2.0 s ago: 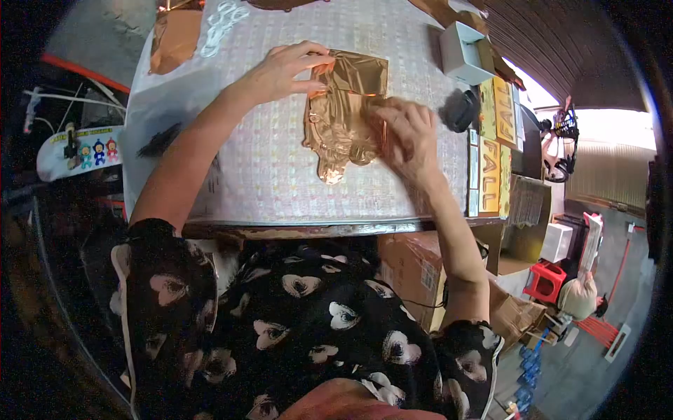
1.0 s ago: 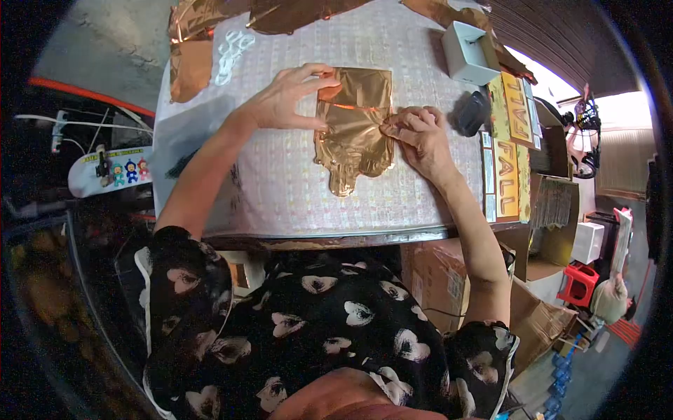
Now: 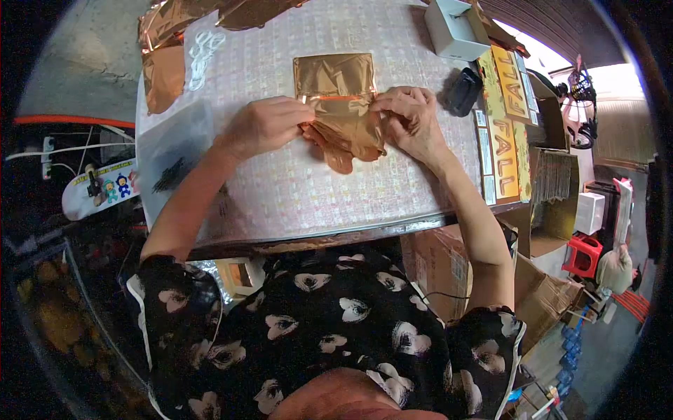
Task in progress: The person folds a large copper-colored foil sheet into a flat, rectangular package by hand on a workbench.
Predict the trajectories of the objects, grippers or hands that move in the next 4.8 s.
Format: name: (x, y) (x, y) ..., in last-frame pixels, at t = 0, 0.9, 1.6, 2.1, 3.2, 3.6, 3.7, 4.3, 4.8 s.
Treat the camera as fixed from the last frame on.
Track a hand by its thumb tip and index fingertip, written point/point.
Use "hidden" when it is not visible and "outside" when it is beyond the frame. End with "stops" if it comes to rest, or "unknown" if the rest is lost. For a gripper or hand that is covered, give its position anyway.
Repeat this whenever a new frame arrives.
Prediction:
copper foil sheet: (339, 110) (336, 109) (336, 94) (332, 82) stops
left hand: (296, 127)/(309, 118) (296, 129)/(305, 114) (301, 120)/(301, 112) (307, 108)/(300, 107) (303, 110)/(294, 108) (297, 110)/(287, 115) (296, 106)/(287, 101) (330, 111)/(332, 77) (320, 102)/(321, 68)
right hand: (390, 119)/(376, 109) (380, 117)/(371, 106) (378, 117)/(378, 107) (373, 109)/(378, 106) (336, 141)/(350, 89) (336, 139)/(348, 88) (337, 139)/(349, 88) (338, 133)/(350, 86) (336, 102)/(346, 67)

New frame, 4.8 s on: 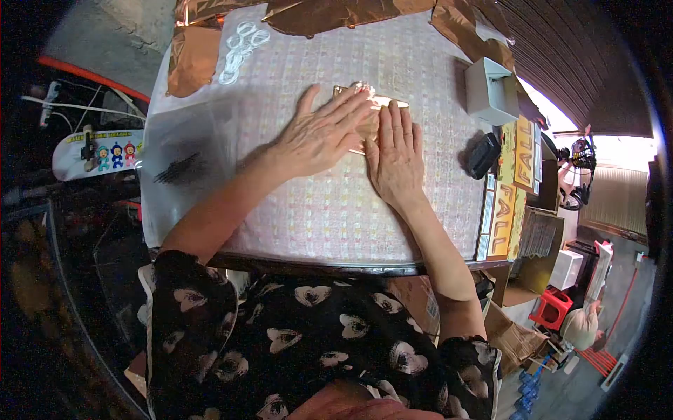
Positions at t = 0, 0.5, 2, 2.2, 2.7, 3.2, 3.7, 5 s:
left hand: (354, 137)/(364, 103) (347, 129)/(346, 86) (371, 116)/(358, 108) (365, 110)/(349, 105) (349, 108)/(333, 95) (348, 140)/(352, 102) stops
right hand: (369, 140)/(388, 108) (368, 141)/(389, 108) (368, 141)/(389, 107) (368, 142)/(383, 108) (365, 142)/(371, 110) (364, 141)/(369, 110) (367, 140)/(373, 107) (367, 159)/(359, 130)

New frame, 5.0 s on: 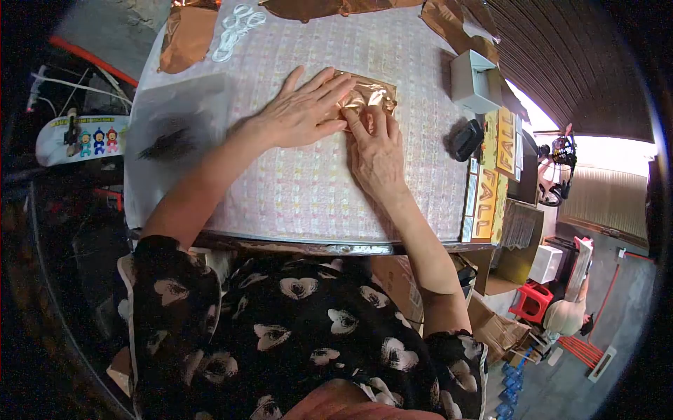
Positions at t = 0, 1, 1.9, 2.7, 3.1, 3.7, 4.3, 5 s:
copper foil sheet: (357, 105) (339, 153) (376, 207) (409, 250) (408, 263) (376, 224) (406, 219) (462, 233)
left hand: (335, 121)/(346, 83) (325, 127)/(337, 94) (371, 206)/(372, 193) (365, 246)/(406, 218) (373, 275)/(385, 260) (357, 204)/(367, 176) (389, 215)/(393, 209) (459, 235)/(455, 229)
right hand: (356, 137)/(349, 108) (365, 157)/(356, 163) (427, 190)/(416, 190) (424, 230)/(414, 213) (425, 244)/(410, 206) (411, 229)/(407, 229) (430, 234)/(427, 227) (463, 244)/(462, 240)

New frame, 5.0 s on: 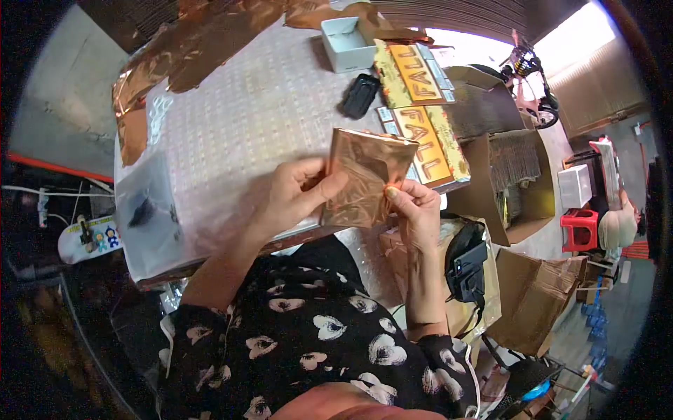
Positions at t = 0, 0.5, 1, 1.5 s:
copper foil sheet: (366, 178) (461, 203) (462, 203) (449, 203)
left hand: (339, 178)/(347, 177) (404, 109)/(397, 98) (414, 98)/(410, 103) (420, 23)/(419, 20)
right hand: (388, 191)/(386, 188) (472, 212)/(472, 214) (474, 218)/(474, 225) (460, 224)/(457, 230)

